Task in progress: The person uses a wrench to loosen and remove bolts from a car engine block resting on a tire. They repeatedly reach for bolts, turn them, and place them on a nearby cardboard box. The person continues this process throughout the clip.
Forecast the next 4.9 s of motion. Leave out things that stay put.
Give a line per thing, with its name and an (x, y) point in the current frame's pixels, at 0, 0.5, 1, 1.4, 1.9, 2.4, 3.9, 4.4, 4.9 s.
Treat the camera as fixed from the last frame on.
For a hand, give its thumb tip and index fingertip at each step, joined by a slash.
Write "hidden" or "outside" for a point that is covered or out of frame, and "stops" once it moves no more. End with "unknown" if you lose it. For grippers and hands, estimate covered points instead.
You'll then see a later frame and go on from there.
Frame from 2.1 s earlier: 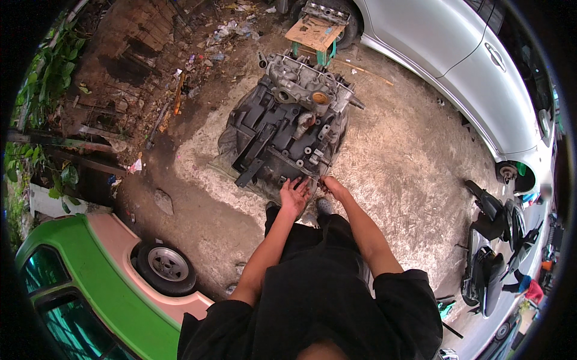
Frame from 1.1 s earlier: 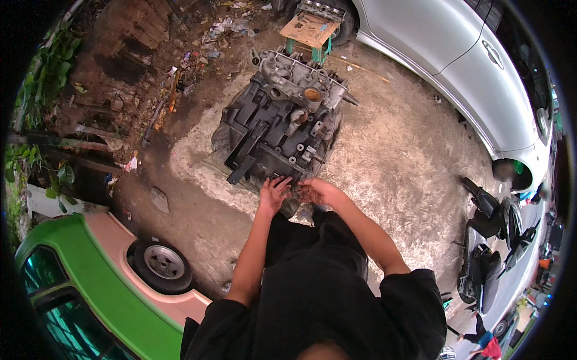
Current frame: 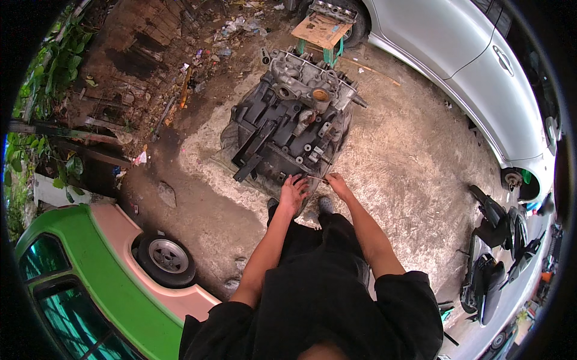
small metal wrench: (318, 178) (318, 176) (316, 176) (319, 182) (309, 190) (317, 185) (319, 183) (310, 187) (314, 187)
left hand: (289, 175)/(301, 174) (289, 175)/(301, 174) (290, 177)/(302, 175) (288, 176)/(301, 175) (281, 176)/(293, 176) (286, 177)/(296, 177) (287, 177)/(300, 176) (276, 175)/(290, 174) (285, 179)/(296, 179)
right hand: (326, 175)/(327, 178) (322, 175)/(321, 175) (319, 173)/(317, 172) (322, 184)/(320, 184) (309, 186)/(306, 189) (321, 184)/(317, 188) (323, 184)/(320, 187) (312, 183)/(309, 186) (319, 188)/(315, 191)

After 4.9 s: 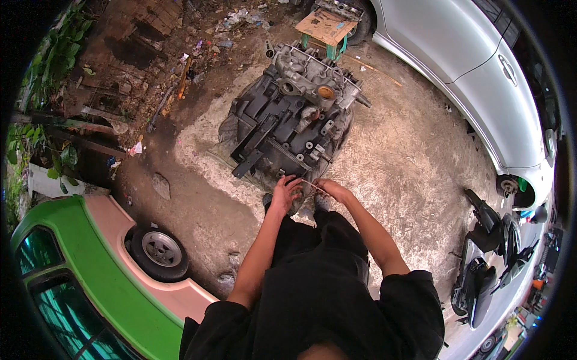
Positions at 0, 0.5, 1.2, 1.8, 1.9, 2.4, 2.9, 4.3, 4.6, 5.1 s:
right hand: (318, 186)/(313, 189) (319, 177)/(313, 180) (318, 172)/(316, 176) (320, 184)/(315, 187) (313, 180)/(308, 182) (310, 188)/(307, 189) (321, 177)/(317, 183) (318, 175)/(316, 181) (309, 178)/(306, 182) (313, 187)/(308, 187)

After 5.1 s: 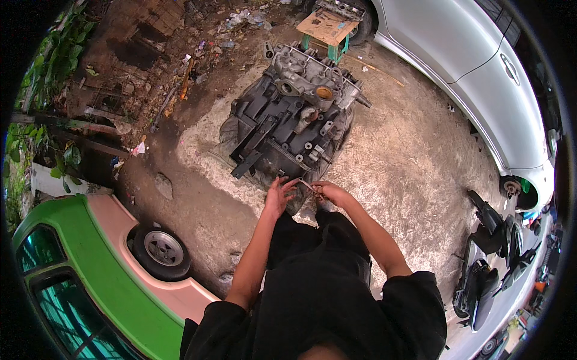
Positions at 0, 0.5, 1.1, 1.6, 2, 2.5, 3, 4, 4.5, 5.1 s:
small metal wrench: (308, 186) (315, 181) (316, 177) (316, 178) (312, 186) (306, 189) (317, 179) (316, 176) (314, 183) (311, 188)
right hand: (313, 188)/(308, 188) (318, 175)/(316, 182) (317, 171)/(317, 179) (317, 172)/(318, 181) (314, 183)/(311, 187) (307, 187)/(304, 192) (321, 177)/(319, 183) (318, 171)/(318, 177) (316, 181)/(314, 185) (313, 185)/(309, 190)

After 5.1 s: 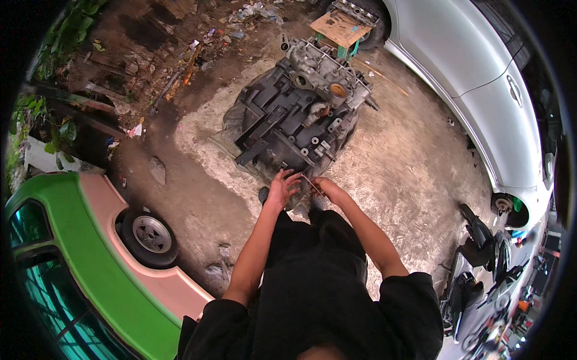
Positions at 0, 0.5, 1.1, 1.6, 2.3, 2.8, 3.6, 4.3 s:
small metal wrench: (311, 184) (318, 176) (318, 175) (318, 174) (319, 176) (299, 178) (317, 180) (315, 174)
right hand: (314, 181)/(309, 186) (319, 173)/(316, 179) (320, 172)/(316, 179) (319, 169)/(317, 178) (320, 172)/(317, 176) (304, 170)/(298, 172) (321, 176)/(315, 182) (317, 169)/(315, 176)

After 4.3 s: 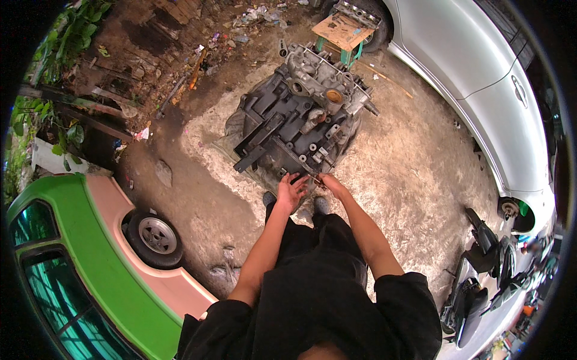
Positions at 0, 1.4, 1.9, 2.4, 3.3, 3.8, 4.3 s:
small metal wrench: (316, 179) (294, 184) (312, 189) (317, 183) (317, 178) (316, 179) (318, 185)
left hand: (288, 173)/(298, 173) (268, 174)/(281, 174) (279, 172)/(291, 173) (291, 172)/(301, 174) (286, 173)/(300, 173) stops
right hand: (318, 174)/(316, 181) (303, 178)/(299, 180) (315, 185)/(309, 189) (321, 179)/(316, 186) (319, 175)/(317, 181) (319, 174)/(314, 180) (319, 184)/(316, 188)

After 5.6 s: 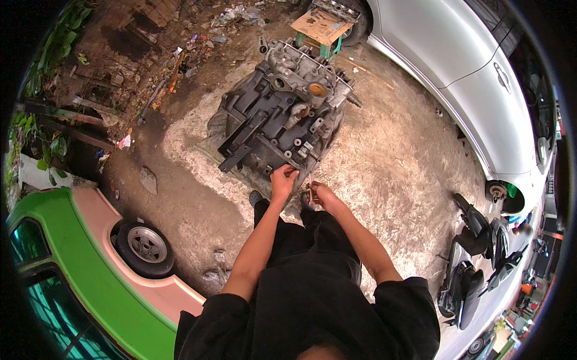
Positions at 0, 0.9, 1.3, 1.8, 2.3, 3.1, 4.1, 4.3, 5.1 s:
small metal wrench: (310, 193) (317, 174) (329, 178) (345, 176) (388, 125) (390, 46) (339, 17) (326, 28) (313, 25)
dark engine bolt: (295, 171) (301, 183) (315, 187) (328, 182) (374, 132) (370, 54) (337, 19) (329, 25) (324, 34)
left hand: (297, 172)/(294, 168) (301, 184)/(299, 179) (316, 192)/(315, 187) (328, 186)/(327, 180) (375, 136)/(372, 133) (374, 54)/(371, 56) (338, 18)/(336, 21) (329, 24)/(327, 26) (324, 33)/(322, 35)
right hand: (311, 185)/(307, 187) (316, 179)/(314, 182) (320, 185)/(322, 184) (332, 182)/(334, 183) (378, 131)/(379, 133) (388, 48)/(390, 55) (338, 20)/(339, 21) (329, 29)/(329, 28) (319, 24)/(314, 24)

